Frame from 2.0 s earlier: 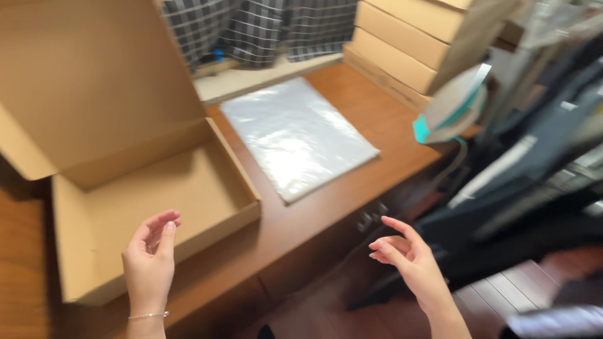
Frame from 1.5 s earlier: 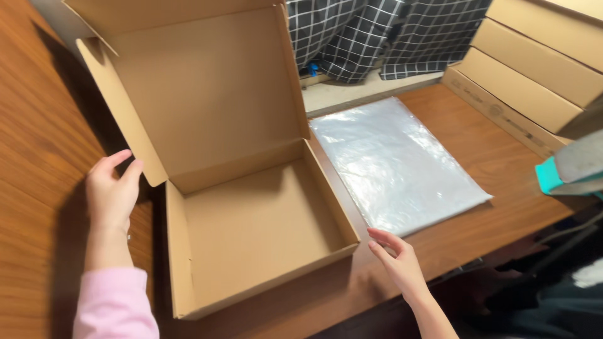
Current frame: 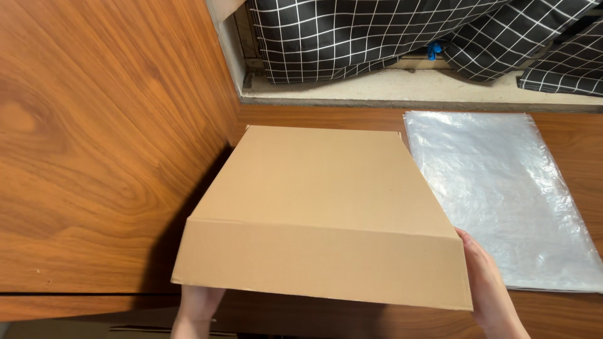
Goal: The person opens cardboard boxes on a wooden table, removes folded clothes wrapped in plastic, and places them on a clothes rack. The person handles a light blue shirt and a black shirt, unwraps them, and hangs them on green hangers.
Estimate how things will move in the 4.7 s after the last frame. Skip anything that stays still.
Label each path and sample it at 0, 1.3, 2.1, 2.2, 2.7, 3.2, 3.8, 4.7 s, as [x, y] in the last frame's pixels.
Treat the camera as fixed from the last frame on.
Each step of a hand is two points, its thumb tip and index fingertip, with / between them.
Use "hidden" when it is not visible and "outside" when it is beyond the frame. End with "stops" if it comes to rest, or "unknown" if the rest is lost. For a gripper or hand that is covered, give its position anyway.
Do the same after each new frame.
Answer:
brown cardboard mailer box: [325, 212] [349, 219] [349, 216] [347, 217] [343, 230] [352, 256] outside outside
left hand: [182, 236]/[218, 219] [170, 239]/[190, 200] [189, 228]/[172, 182] [191, 225]/[173, 180] [165, 208]/[202, 190] [169, 267]/[173, 204] outside outside
right hand: [457, 238]/[434, 227] [561, 253]/[525, 198] [544, 188]/[541, 164] [564, 185]/[567, 156] [582, 187]/[524, 178] [571, 270]/[557, 207] outside outside

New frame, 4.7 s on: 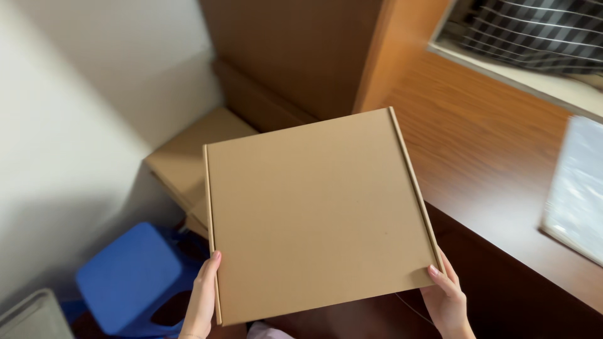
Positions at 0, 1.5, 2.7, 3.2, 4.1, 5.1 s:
brown cardboard mailer box: [316, 215] [137, 162] [187, 142] stops
brown cardboard mailer box: [249, 196] [249, 196] [249, 196] [237, 207] [244, 230] [378, 231]
left hand: [217, 254]/[231, 251] [119, 199]/[121, 202] [170, 247]/[179, 247] [188, 264]/[200, 275] [170, 301]/[181, 295] [271, 247]/[280, 244]
right hand: [429, 267]/[422, 239] [293, 160]/[292, 160] [309, 186]/[320, 186] [287, 189]/[299, 189] [300, 220]/[306, 221] [456, 314]/[456, 298]

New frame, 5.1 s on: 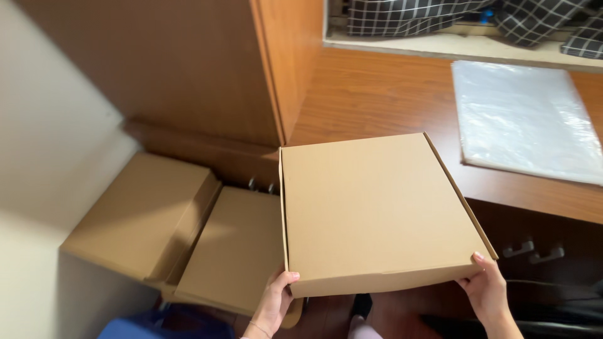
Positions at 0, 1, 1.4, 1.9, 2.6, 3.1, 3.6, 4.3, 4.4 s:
brown cardboard mailer box: [379, 215] [393, 96] [392, 81] [386, 87] [394, 65] [390, 36] [386, 56] [381, 65] [381, 65]
folded light blue shirt: hidden hidden hidden hidden [393, 49] [393, 49] [393, 49] [388, 89] [391, 77]
clear plastic zip bag: hidden hidden hidden hidden [391, 49] [391, 49] [391, 49] [387, 81] [393, 65]
left hand: [298, 275]/[304, 268] [321, 129]/[313, 130] [322, 111]/[314, 114] [325, 102]/[311, 126] [322, 29]/[316, 22] outside [340, 61]/[340, 38] [356, 81]/[333, 93] [361, 65]/[343, 81]
right hand: [476, 256]/[468, 242] [450, 142]/[453, 159] [442, 124]/[436, 142] [443, 124]/[437, 140] [446, 123]/[451, 112] [441, 139]/[451, 126] [449, 110]/[450, 103] [406, 80]/[421, 99] [413, 75]/[421, 91]

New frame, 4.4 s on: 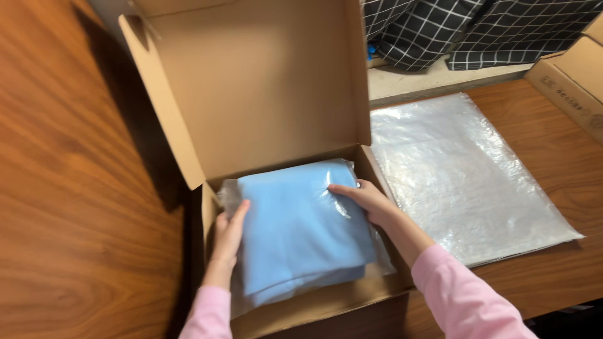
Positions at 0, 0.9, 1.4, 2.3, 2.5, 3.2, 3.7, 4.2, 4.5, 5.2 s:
folded light blue shirt: [305, 229] [537, 83] [461, 117] [450, 132] stops
clear plastic zip bag: [303, 233] [574, 68] [480, 105] [486, 118] [510, 120] [491, 157] [479, 162] [481, 162] [490, 160] [479, 160]
left hand: [253, 193]/[238, 204] [435, 115]/[427, 117] [399, 136]/[397, 137] [399, 151]/[399, 147] [426, 155]/[429, 151] [551, 231]/[544, 214] [535, 233]/[534, 229] [480, 240]/[478, 237] [455, 235]/[453, 239] [462, 246]/[448, 231]
right hand: [328, 187]/[343, 190] [565, 97]/[550, 65] [498, 122]/[500, 94] [529, 139]/[528, 135] [556, 162]/[559, 158] [563, 233]/[554, 222] [554, 230]/[555, 224] [555, 227]/[556, 221] [557, 226]/[557, 219] [559, 220]/[558, 213]

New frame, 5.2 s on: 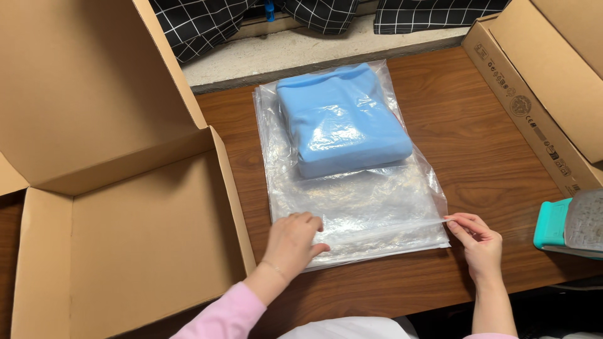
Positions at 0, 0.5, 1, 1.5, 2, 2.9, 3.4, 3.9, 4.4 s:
folded light blue shirt: [343, 121] [343, 121] [343, 121] [347, 121] [354, 157] outside [551, 304] [388, 187] [347, 174]
clear plastic zip bag: [351, 158] [351, 159] [345, 152] [351, 172] [343, 172] [337, 162] [349, 170] stops
left hand: [330, 250]/[319, 233] [333, 226]/[327, 229] [331, 227]/[318, 229] [317, 91]/[311, 84] [321, 99]/[309, 91] [313, 118]/[328, 97] [386, 181]/[401, 224] [306, 136]/[331, 155] [312, 153]/[283, 160]
right hand: [448, 224]/[450, 217] [479, 223]/[492, 210] [353, 168]/[352, 172] [349, 122]/[351, 143] [346, 154]/[368, 201] outside outside [433, 176]/[432, 171] [385, 152]/[401, 155]

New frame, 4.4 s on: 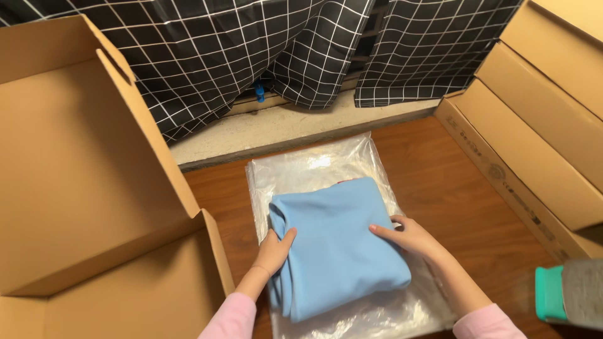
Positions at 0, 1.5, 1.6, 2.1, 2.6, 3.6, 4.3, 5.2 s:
clear plastic zip bag: [325, 179] [325, 179] [325, 179] [325, 179] [328, 245] [317, 255] [322, 245] [328, 242]
left hand: [299, 226]/[271, 230] [261, 279]/[271, 250] [264, 295]/[271, 262] outside/[279, 325] outside outside [272, 335]/outside [300, 228]/[274, 229]
right hand: [370, 227]/[385, 224] [413, 255]/[404, 232] [424, 273]/[414, 248] [401, 321]/[399, 314] outside outside [436, 315]/[440, 316] [371, 223]/[382, 225]

